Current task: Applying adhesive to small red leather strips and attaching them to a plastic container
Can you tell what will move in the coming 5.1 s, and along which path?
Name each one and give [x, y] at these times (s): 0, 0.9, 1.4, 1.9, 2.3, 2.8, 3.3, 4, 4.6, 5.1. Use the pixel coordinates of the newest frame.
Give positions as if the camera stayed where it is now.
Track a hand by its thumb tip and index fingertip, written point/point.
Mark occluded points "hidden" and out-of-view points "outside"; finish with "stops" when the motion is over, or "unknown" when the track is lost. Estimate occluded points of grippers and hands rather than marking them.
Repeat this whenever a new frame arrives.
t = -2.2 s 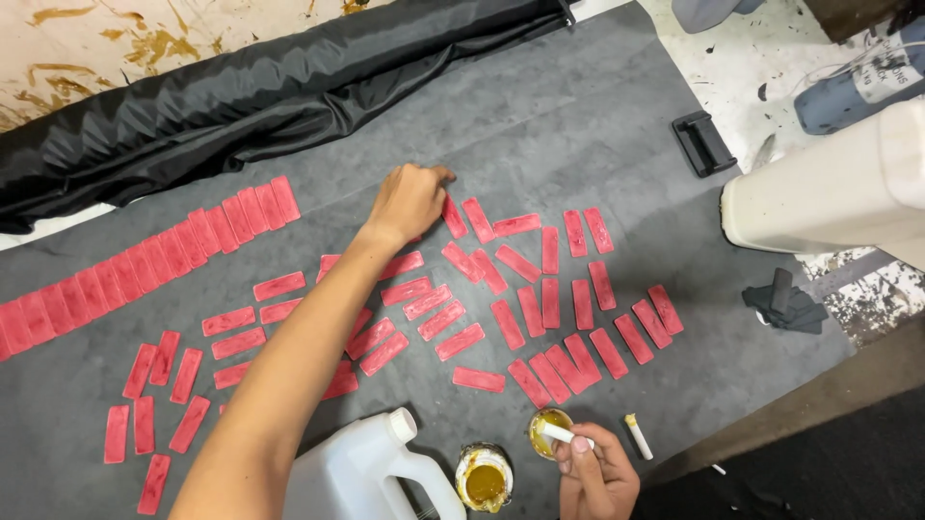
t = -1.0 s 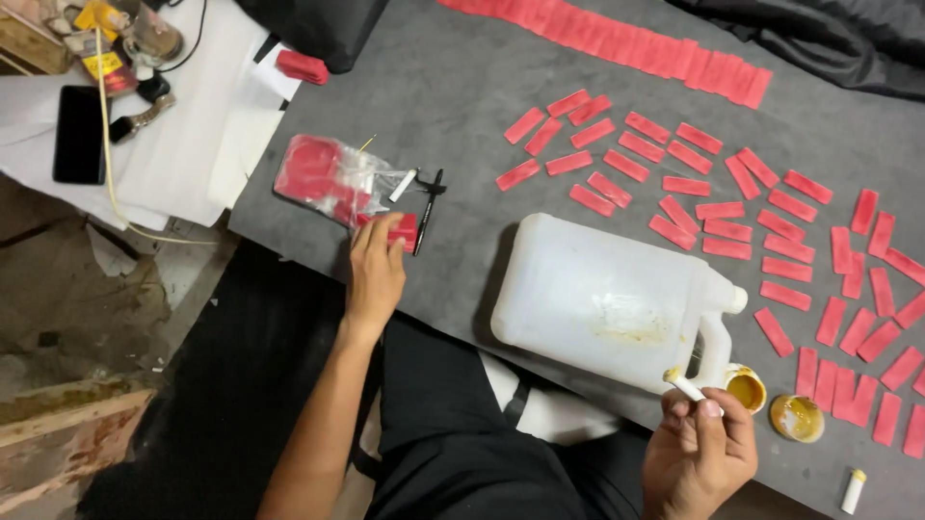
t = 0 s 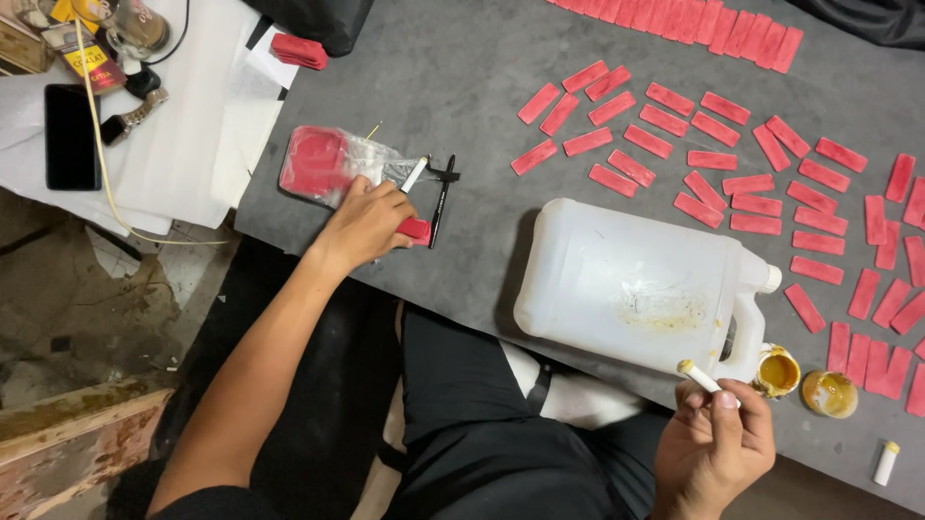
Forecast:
white glue applicator stick: [702, 378] [717, 393] [748, 422] [762, 425] [756, 421] stops
stack of red leather strips: [412, 230] [455, 217] [653, 264] [656, 251] [654, 244] [641, 231] [656, 244] [643, 236] [675, 256] [667, 262]
left hand: [411, 245]/[406, 219] [453, 233]/[456, 216] [644, 275]/[640, 261] [660, 254]/[659, 241] [646, 244]/[617, 248] [643, 237]/[617, 242] [653, 260]/[629, 256] [645, 227]/[630, 239] [672, 250]/[678, 255] [634, 263]/[669, 261]
right hand: [725, 395]/[722, 391] [740, 409]/[735, 403] [772, 443]/[769, 432] [783, 445]/[782, 437] [779, 441]/[775, 431] [783, 445]/[780, 433] [777, 441]/[776, 429] stops

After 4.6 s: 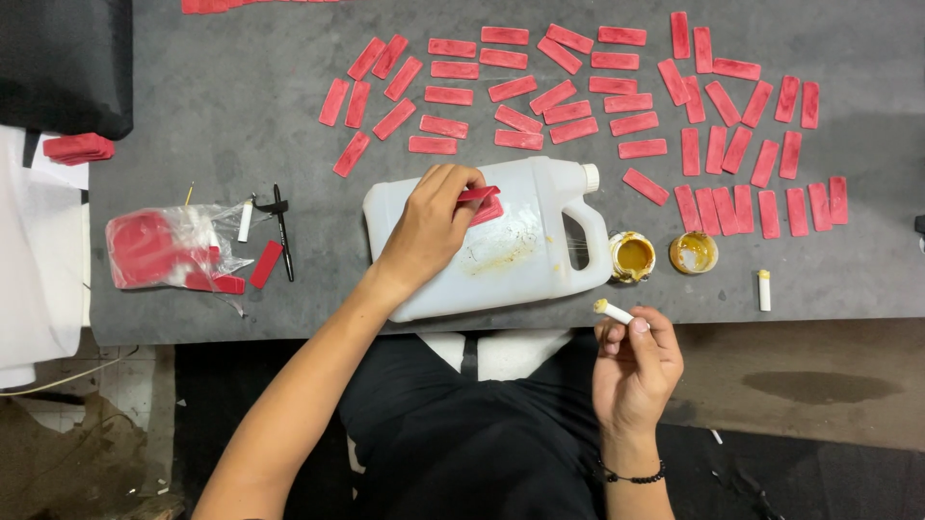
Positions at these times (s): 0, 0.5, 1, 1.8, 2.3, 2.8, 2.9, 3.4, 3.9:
stack of red leather strips: [478, 199] [476, 207] [461, 197] [469, 209] [472, 201] [475, 207] [481, 215] [475, 215] [482, 221]
left hand: [476, 194]/[480, 197] [454, 219]/[475, 206] [454, 197]/[453, 175] [427, 218]/[461, 174] [452, 193]/[453, 187] [474, 222]/[477, 189] [478, 231]/[490, 211] [469, 230]/[492, 222] [467, 232]/[488, 215]

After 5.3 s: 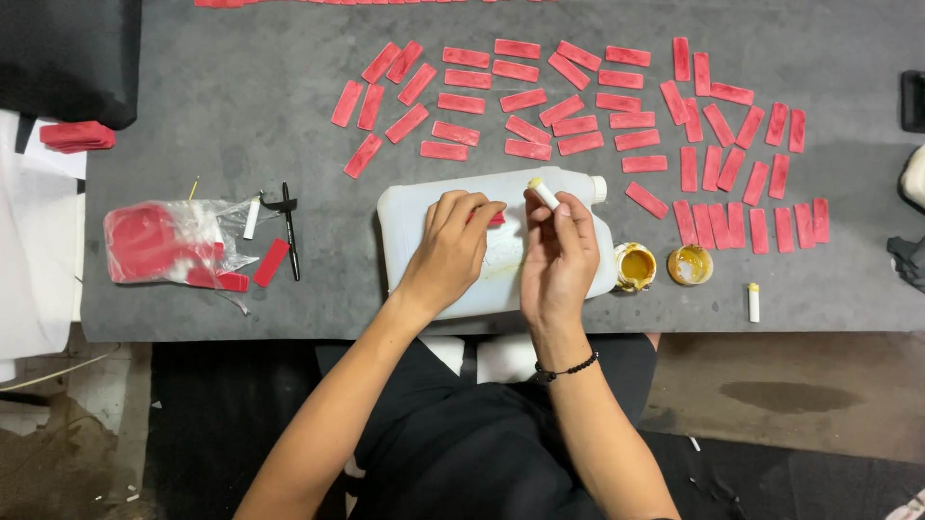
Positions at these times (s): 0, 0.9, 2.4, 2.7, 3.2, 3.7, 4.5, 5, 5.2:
white glue applicator stick: [545, 194] [648, 274] [674, 306] [669, 287] [649, 268] [672, 286] [739, 281] [533, 263] [511, 268]
stack of red leather strips: [493, 218] [484, 222] [473, 220] stops
left hand: [478, 224]/[501, 209] [480, 241]/[494, 208] [526, 275]/[520, 259] [502, 272]/[508, 266] [498, 269]/[509, 268] [485, 266]/[500, 260] [469, 257]/[482, 248] [453, 250]/[469, 240] [450, 249]/[467, 241]
right hand: [562, 208]/[559, 194] [667, 290]/[663, 275] [693, 321]/[692, 308] [675, 293]/[682, 284] [648, 266]/[649, 260] [684, 285]/[682, 283] [768, 292]/[769, 288] [545, 269]/[541, 263] [521, 274]/[516, 271]

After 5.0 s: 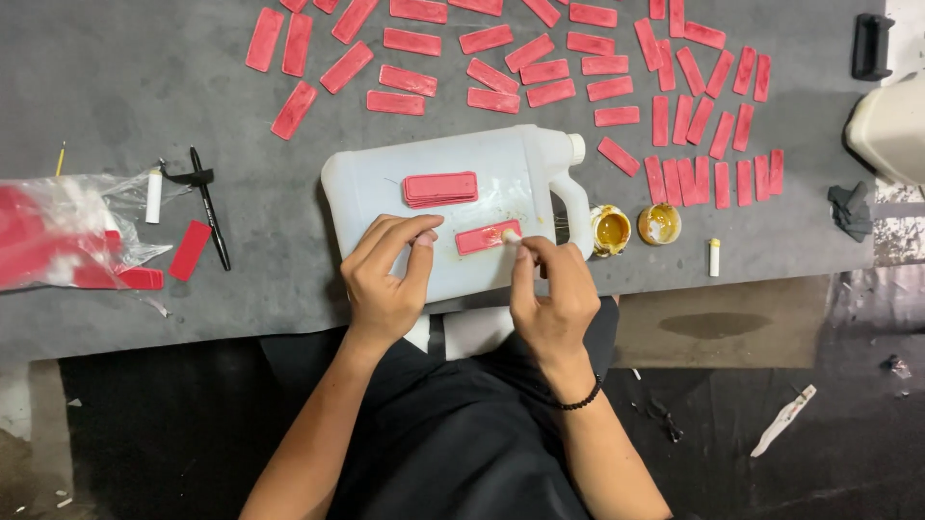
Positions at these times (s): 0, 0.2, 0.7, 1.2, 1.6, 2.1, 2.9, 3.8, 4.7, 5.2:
white glue applicator stick: [513, 238] [489, 246] [471, 239] [474, 241] [476, 254] [522, 230] [528, 236] [490, 246] [487, 245] [518, 231]
left hand: [422, 230]/[441, 218] [419, 229]/[439, 219] [414, 226]/[434, 220] [406, 229]/[426, 222] [407, 228]/[427, 222] [406, 229]/[426, 222] [408, 229]/[427, 223] [406, 227]/[426, 221] [390, 239]/[419, 225] [396, 240]/[428, 227]
right hand: [526, 245]/[522, 239] [500, 252]/[496, 249] [479, 247]/[474, 243] [485, 245]/[479, 241] [488, 261]/[482, 259] [539, 234]/[533, 230] [543, 239]/[538, 237] [501, 253]/[497, 251] [502, 253]/[497, 249] [536, 236]/[529, 235]

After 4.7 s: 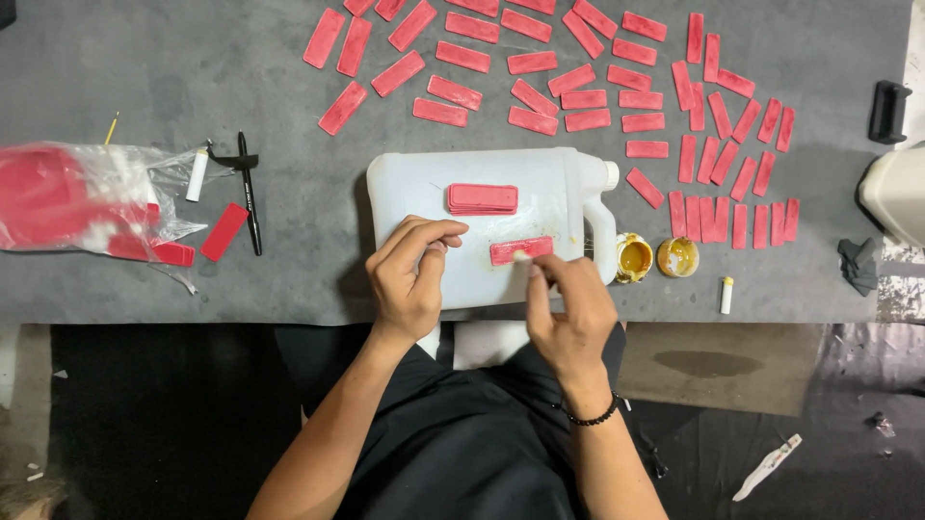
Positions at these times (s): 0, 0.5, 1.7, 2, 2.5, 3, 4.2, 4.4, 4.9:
white glue applicator stick: [523, 257] [555, 247] [583, 277] [584, 274] [583, 273] [641, 293] [759, 336] [762, 339] [772, 349]
red leather strip: [520, 250] [520, 250] [523, 251] [524, 254] [532, 258] [649, 261] [779, 223] [785, 223] [810, 220]
left hand: [433, 241]/[463, 230] [438, 243]/[472, 233] [486, 263]/[494, 245] [488, 264]/[497, 253] [499, 266]/[511, 263] [625, 240]/[642, 243] [778, 182]/[778, 199] [804, 182]/[800, 193] [825, 170]/[825, 188]
right hand: [537, 266]/[533, 262] [573, 253]/[566, 252] [606, 282]/[599, 277] [605, 278]/[599, 271] [602, 278]/[596, 271] [660, 301]/[652, 291] [766, 346]/[770, 338] [770, 349]/[774, 341] [780, 359]/[784, 350]

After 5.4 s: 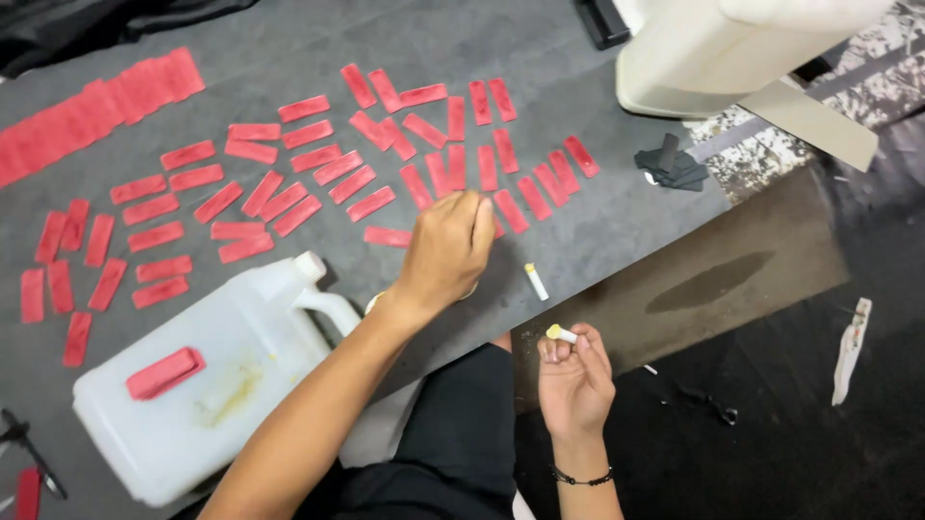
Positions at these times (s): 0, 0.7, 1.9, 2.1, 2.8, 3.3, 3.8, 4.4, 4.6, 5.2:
white glue applicator stick: [564, 335] [402, 382] [417, 342] [395, 330] [409, 336] [408, 353] [305, 370] [208, 416] [191, 420] [170, 434]
left hand: [479, 206]/[470, 233] [157, 515]/outside [208, 433]/[179, 404] [194, 426]/[188, 408] [166, 424]/[176, 412] [155, 430]/[166, 416] [142, 431]/[154, 419] [136, 432]/[142, 422] [130, 434]/[137, 422] [121, 436]/[127, 423]
right hand: [581, 338]/[575, 331] [423, 383]/[411, 376] [430, 347]/[434, 338] [402, 326]/[397, 324] [414, 329]/[410, 330] [421, 376]/[441, 360] [318, 376]/[330, 367] [217, 416]/[214, 417] [206, 416]/[202, 417] [181, 432]/[174, 434]

